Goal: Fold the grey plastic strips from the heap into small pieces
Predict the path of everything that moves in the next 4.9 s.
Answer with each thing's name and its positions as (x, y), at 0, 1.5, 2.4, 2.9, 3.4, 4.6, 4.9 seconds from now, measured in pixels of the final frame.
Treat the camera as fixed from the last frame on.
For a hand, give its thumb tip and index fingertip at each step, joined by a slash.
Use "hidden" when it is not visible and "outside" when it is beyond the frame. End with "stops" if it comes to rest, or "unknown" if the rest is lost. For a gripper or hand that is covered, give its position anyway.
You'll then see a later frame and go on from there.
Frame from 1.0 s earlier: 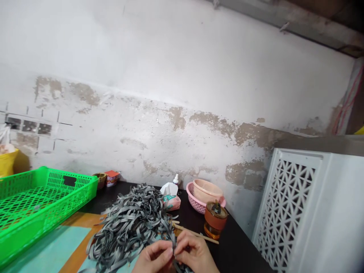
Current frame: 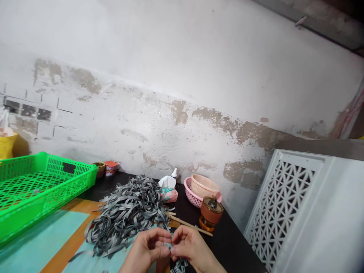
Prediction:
grey plastic strip: (169, 246) (170, 244) (170, 239) (169, 241) (166, 239) (169, 250) (169, 249)
left hand: (174, 250)/(172, 240) (174, 246)/(176, 240) (173, 239)/(176, 234) (173, 240)/(177, 237) (170, 241)/(172, 240) (171, 248)/(169, 252) (170, 247)/(169, 253)
right hand: (170, 254)/(173, 242) (173, 248)/(174, 234) (171, 243)/(176, 231) (171, 241)/(176, 230) (170, 241)/(172, 236) (167, 254)/(177, 239) (167, 254)/(177, 240)

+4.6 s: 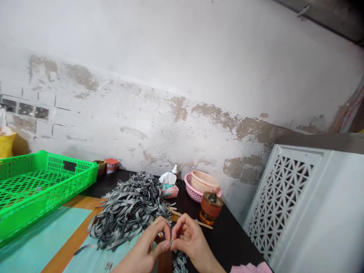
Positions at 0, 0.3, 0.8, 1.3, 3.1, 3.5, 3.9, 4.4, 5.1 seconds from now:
grey plastic strip: (171, 243) (171, 242) (169, 238) (166, 233) hidden hidden hidden hidden hidden
grey plastic strip: hidden hidden hidden hidden (169, 233) (175, 227) (174, 227) (176, 227) (172, 231)
left hand: (173, 241)/(171, 245) (172, 240)/(171, 246) (168, 239)/(169, 246) (164, 230)/(164, 236) (14, 209)/(20, 206) (172, 265)/outside (173, 267)/(181, 269) (173, 265)/(178, 260) (172, 231)/(172, 226)
right hand: (169, 247)/(178, 233) (168, 247)/(178, 234) (168, 237)/(170, 237) (169, 233)/(165, 234) (174, 236)/(168, 236) (177, 226)/(176, 230) (176, 226)/(175, 229) (176, 225)/(176, 228) (174, 231)/(174, 232)

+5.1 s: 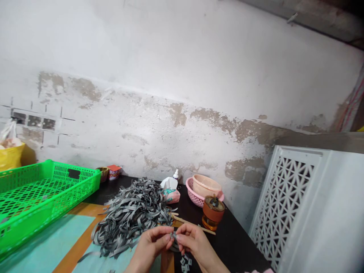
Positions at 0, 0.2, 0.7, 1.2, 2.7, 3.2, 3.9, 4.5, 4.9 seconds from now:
grey plastic strip: (173, 237) (174, 237) (173, 242) (174, 245) (175, 248) (175, 249) (173, 250) (174, 240) (171, 239)
left hand: (173, 237)/(173, 232) (174, 237)/(174, 232) (174, 241)/(173, 239) (175, 245)/(174, 242) (175, 246)/(173, 243) (177, 248)/(174, 246) (177, 250)/(174, 245) (173, 231)/(172, 240) (171, 233)/(171, 228)
right hand: (175, 236)/(176, 238) (176, 237)/(176, 238) (174, 244)/(176, 243) (176, 250)/(177, 240) (179, 252)/(177, 255) (175, 250)/(179, 247) (172, 251)/(172, 252) (176, 239)/(177, 244) (173, 245)/(173, 245)

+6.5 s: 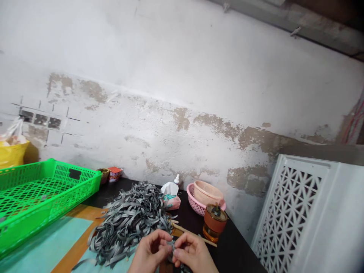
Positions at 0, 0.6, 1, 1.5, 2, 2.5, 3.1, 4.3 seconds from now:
left hand: (176, 246)/(172, 244) (178, 244)/(173, 242) (175, 246)/(176, 248) (178, 251)/(180, 250) (174, 248)/(180, 251) (178, 248)/(181, 251) (177, 249)/(178, 250) (175, 256)/(169, 257)
right hand: (174, 253)/(176, 251) (174, 248)/(176, 246) (176, 250)/(179, 247) (177, 253)/(180, 245) (174, 253)/(180, 245) (177, 249)/(181, 240) (177, 246)/(180, 244) (170, 261)/(175, 245)

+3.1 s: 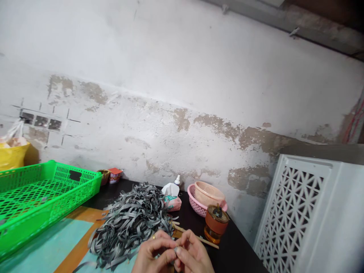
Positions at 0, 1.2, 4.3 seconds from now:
left hand: (178, 251)/(180, 253) (177, 258)/(170, 260) outside
right hand: (179, 248)/(182, 247) (171, 264)/(177, 248) (182, 240)/(180, 240)

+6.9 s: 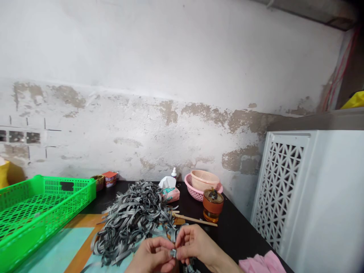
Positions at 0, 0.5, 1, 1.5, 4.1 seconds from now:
grey plastic strip: (173, 252) (172, 245) (172, 249) (172, 249) (172, 242)
left hand: (176, 250)/(174, 249) (173, 242)/(173, 244) (170, 242)/(170, 244) (173, 248)/(172, 249) unknown
right hand: (174, 257)/(176, 247) (172, 244)/(175, 241) (174, 252)/(173, 252) (174, 252)/(176, 248) (174, 246)/(174, 243)

